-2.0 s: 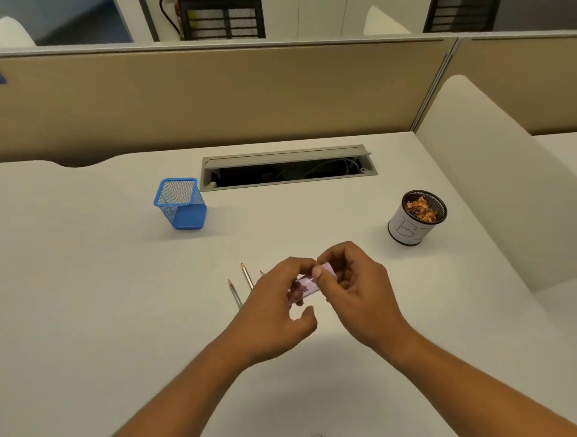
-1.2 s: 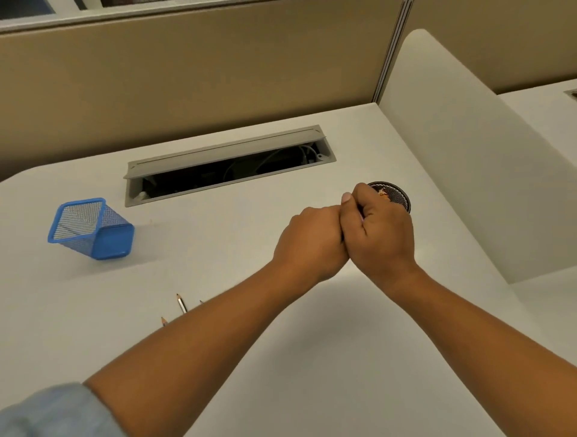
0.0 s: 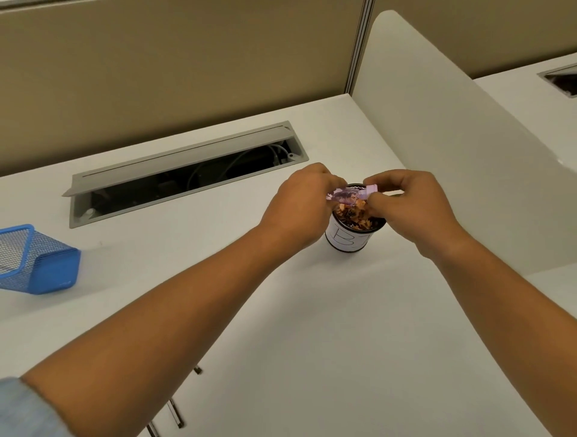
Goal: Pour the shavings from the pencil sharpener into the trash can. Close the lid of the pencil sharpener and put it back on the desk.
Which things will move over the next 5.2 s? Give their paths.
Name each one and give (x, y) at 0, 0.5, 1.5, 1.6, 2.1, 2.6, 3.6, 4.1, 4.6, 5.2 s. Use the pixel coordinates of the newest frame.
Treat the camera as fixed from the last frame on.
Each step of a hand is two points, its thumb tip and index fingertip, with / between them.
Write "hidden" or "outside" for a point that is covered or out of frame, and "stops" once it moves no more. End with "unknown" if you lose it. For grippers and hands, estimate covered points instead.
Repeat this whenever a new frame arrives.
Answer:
translucent purple sharpener body: (341, 196) (350, 198) (337, 198) (336, 195) (257, 252) outside outside outside outside outside
lilac sharpener lid: (369, 191) (374, 199) (373, 196) (375, 193) (327, 231) (147, 418) outside outside outside outside
left hand: (338, 196)/(347, 179) (359, 204)/(362, 183) (343, 202)/(345, 181) (342, 201)/(342, 180) (264, 256)/(263, 231) outside/(88, 432) outside outside outside outside
right hand: (365, 189)/(362, 185) (375, 194)/(368, 190) (371, 192)/(371, 188) (373, 190)/(374, 185) (331, 228)/(322, 220) (137, 436)/(121, 412) outside outside outside outside

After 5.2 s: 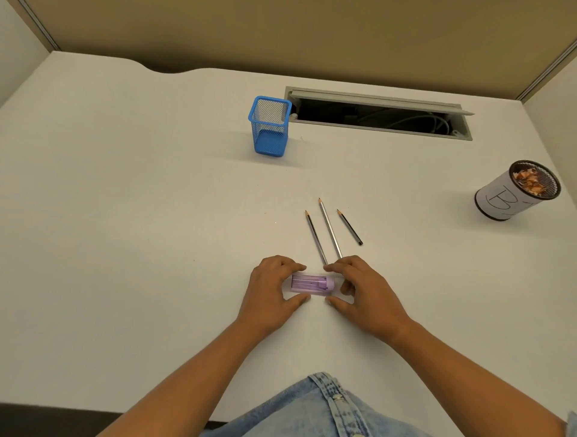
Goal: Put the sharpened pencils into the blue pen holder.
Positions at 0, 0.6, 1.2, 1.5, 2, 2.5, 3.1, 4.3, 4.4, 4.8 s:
medium-length dark pencil: (316, 239) (316, 239) (317, 243) (308, 233) (276, 96) (258, 103) hidden (279, 125) stops
long silver striped pencil: (331, 231) (331, 231) (331, 231) (331, 231) (331, 231) (331, 231) (331, 231) (331, 231) (332, 234) (338, 187)
short dark pencil: (350, 227) (350, 227) (346, 219) (350, 203) (335, 128) (283, 98) hidden hidden hidden hidden
left hand: (309, 293)/(304, 266) (303, 232)/(293, 240) (312, 225)/(305, 226) (309, 216)/(297, 214) (269, 95)/(268, 93) (262, 101)/(258, 98) (265, 110)/(257, 111) (265, 186)/(264, 175) (271, 202)/(268, 190) (308, 176)/(295, 152)
right hand: (326, 298)/(323, 268) (346, 230)/(346, 222) (354, 225)/(348, 218) (353, 209)/(352, 199) (340, 128)/(345, 118) (294, 81)/(287, 86) (277, 112)/(276, 112) (318, 197)/(326, 195) (317, 207)/(326, 202) (312, 160)/(314, 154)

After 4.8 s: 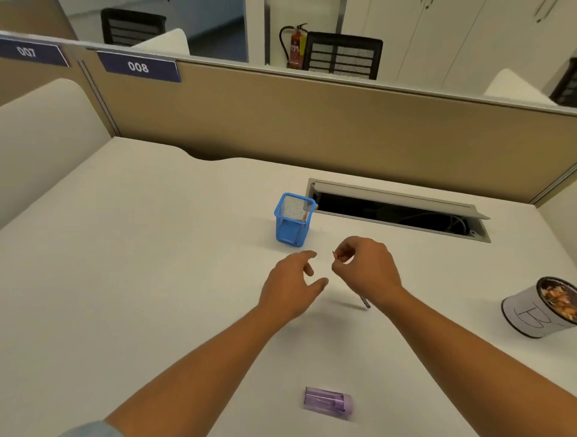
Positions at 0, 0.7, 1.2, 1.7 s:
long silver striped pencil: (359, 294) (299, 203) (296, 215) (299, 218)
left hand: (328, 276)/(316, 250) (274, 222)/(269, 201) (287, 227)/(272, 208) (280, 234)/(268, 210)
right hand: (333, 260)/(335, 253) (311, 200)/(311, 197) (299, 215)/(302, 210) (303, 234)/(314, 210)

